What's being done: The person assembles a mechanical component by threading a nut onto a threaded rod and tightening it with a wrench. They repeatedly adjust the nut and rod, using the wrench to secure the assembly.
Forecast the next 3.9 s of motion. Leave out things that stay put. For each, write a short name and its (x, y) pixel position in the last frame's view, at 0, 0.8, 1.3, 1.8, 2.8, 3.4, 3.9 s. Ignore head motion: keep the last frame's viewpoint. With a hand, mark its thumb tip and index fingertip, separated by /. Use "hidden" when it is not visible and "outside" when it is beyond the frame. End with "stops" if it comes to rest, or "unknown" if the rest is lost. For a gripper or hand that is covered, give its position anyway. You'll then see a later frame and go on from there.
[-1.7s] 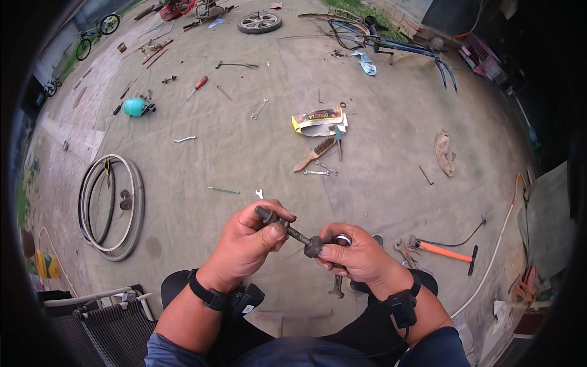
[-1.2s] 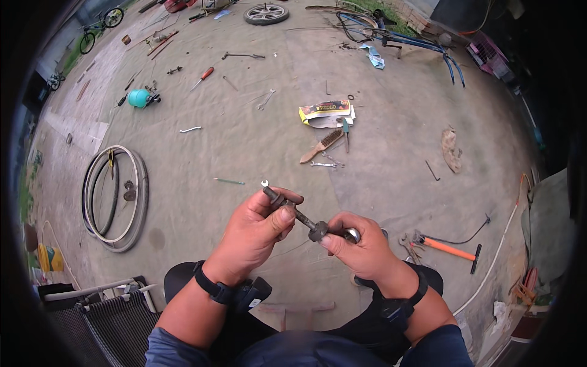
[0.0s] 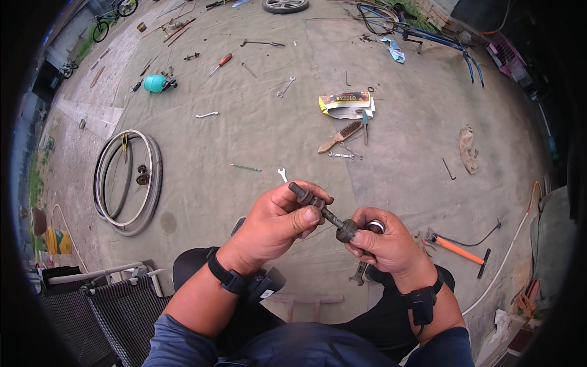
threaded metal axle rod: (330, 217) (335, 213) (330, 213) (327, 219) (328, 233) (326, 232) (325, 230)
silver combination wrench: (368, 250) (369, 252) (372, 241) (380, 235) (393, 232) (397, 225) (400, 220)
rusty flange nut: (306, 198) (311, 195) (305, 194) (302, 205) (300, 225) hidden hidden
left hand: (317, 210)/(329, 197) (320, 201)/(326, 195) (322, 206)/(325, 194) (312, 215)/(314, 199) (313, 239)/(313, 225) stops
right hand: (351, 229)/(352, 239) (357, 227)/(354, 236) (349, 231)/(350, 236) (350, 239)/(359, 232) stops

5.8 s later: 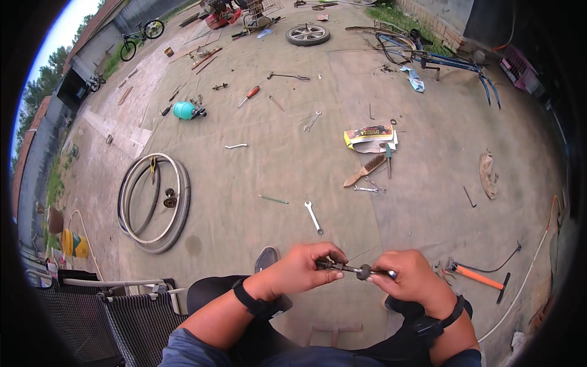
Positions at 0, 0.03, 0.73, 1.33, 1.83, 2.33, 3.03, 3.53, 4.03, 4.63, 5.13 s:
threaded metal axle rod: (351, 270) (351, 269) (356, 264) (357, 258) (358, 270) (356, 267) (356, 265) (358, 263) (357, 261) (356, 264) (360, 259)
silver combination wrench: (393, 274) (392, 273) (412, 257) (413, 256) (399, 270) (409, 259) (393, 272) (413, 255) stops
left hand: (341, 269)/(343, 261) (340, 270)/(343, 262) (346, 264)/(345, 263) (345, 243)/(344, 262) (347, 278)/(348, 264) (347, 262)/(345, 264) (348, 265)/(348, 260) (348, 262)/(349, 260) (348, 257)/(347, 261) (348, 258)/(346, 264) (350, 252)/(348, 260)
right hand: (371, 278)/(377, 274) (372, 280)/(378, 275) (377, 273)/(380, 268) (376, 270)/(382, 266) (379, 281)/(384, 274) (374, 276)/(378, 271) (373, 276)/(379, 270) (374, 271)/(378, 266) (377, 269)/(379, 264) (375, 272)/(377, 265) (379, 269)/(382, 262)

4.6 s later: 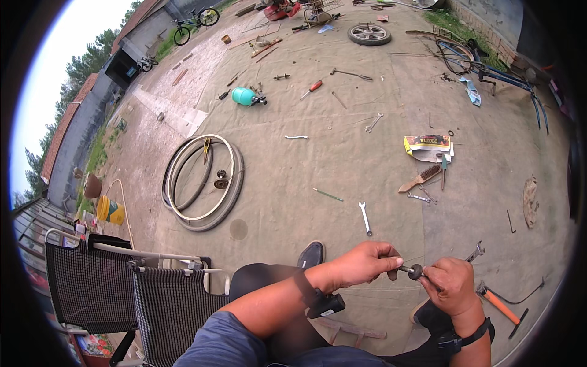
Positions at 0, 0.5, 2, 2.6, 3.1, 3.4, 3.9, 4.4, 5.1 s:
silver combination wrench: (460, 266) (462, 268) (459, 269) (449, 282) (446, 282) (462, 267) (458, 273) (456, 274) (454, 277)
left hand: (402, 262)/(398, 268) (404, 256)/(399, 265) (404, 266)/(401, 265) (405, 272)/(403, 267) (402, 271)/(399, 264) (400, 261)/(398, 264) (396, 267)/(391, 267) (388, 260)/(383, 260) (391, 240)/(389, 250)

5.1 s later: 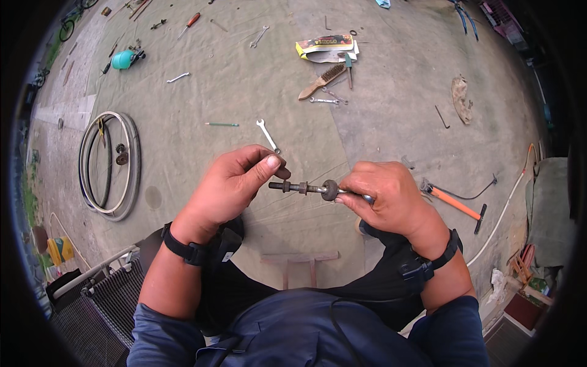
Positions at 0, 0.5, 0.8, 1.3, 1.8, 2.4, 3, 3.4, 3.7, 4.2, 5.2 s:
left hand: (276, 154)/(283, 167) (269, 154)/(275, 154) (280, 169)/(283, 168) (277, 161)/(279, 161) (275, 160)/(276, 158) (283, 175)/(283, 176) (280, 168)/(283, 176) (283, 174)/(287, 183) (287, 180)/(285, 190) (288, 194)/(289, 185) (290, 181)/(291, 186)

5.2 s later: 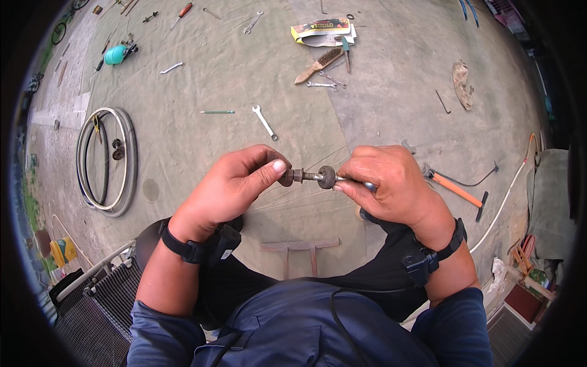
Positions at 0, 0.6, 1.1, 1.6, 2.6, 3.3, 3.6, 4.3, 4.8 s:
threaded metal axle rod: (309, 176) (309, 176) (308, 178) (309, 179) (321, 158) (318, 159) (319, 162) stops
rusty flange nut: (289, 174) (288, 174) (290, 177) (290, 177) (303, 154) (301, 156) (302, 160) stops
rusty hex nut: hidden hidden hidden hidden (250, 145) (270, 150) (269, 154) stops
left hand: (285, 167)/(287, 173) (283, 165)/(285, 174) (289, 173)/(291, 176) (287, 179)/(290, 178) (252, 146)/(266, 131) (268, 151)/(281, 139) (265, 149)/(279, 149) (270, 161)/(281, 147) (272, 164)/(281, 147)
right hand: (342, 187)/(347, 178) (342, 189)/(352, 181) (341, 190)/(350, 182) (340, 191)/(350, 182) (349, 174)/(359, 166) (348, 175)/(357, 168) (350, 178)/(358, 170) (351, 181)/(357, 172) (351, 174)/(355, 170)

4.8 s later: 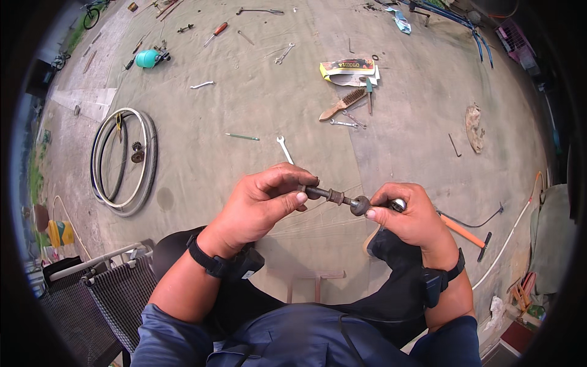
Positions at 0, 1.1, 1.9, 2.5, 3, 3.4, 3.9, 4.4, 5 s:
threaded metal axle rod: (345, 200) (345, 200) (340, 203) (342, 203) (345, 202) (342, 202) (332, 201) (332, 205) (329, 195)
rusty flange nut: (332, 195) (331, 195) (327, 199) (329, 199) (332, 199) (328, 198) (318, 195) (317, 200) (314, 189)
rusty hex nut: (302, 190) (304, 186) (299, 190) (301, 193) (303, 192) (304, 192) (294, 187) (290, 191) (292, 180)
left hand: (304, 197)/(314, 183) (306, 189)/(308, 182) (302, 181)/(301, 188) (308, 187)/(309, 194) (310, 189)/(310, 195) (307, 192)/(307, 195) (298, 176)/(297, 201) (297, 197)/(297, 193) (293, 169)/(294, 192)
right hand: (370, 213)/(373, 209) (367, 216)/(373, 209) (362, 216)/(368, 210) (366, 218)/(371, 211) (368, 217)/(373, 211) (366, 217)/(370, 210) (357, 217)/(366, 216) (358, 219)/(361, 213) (353, 216)/(361, 213)

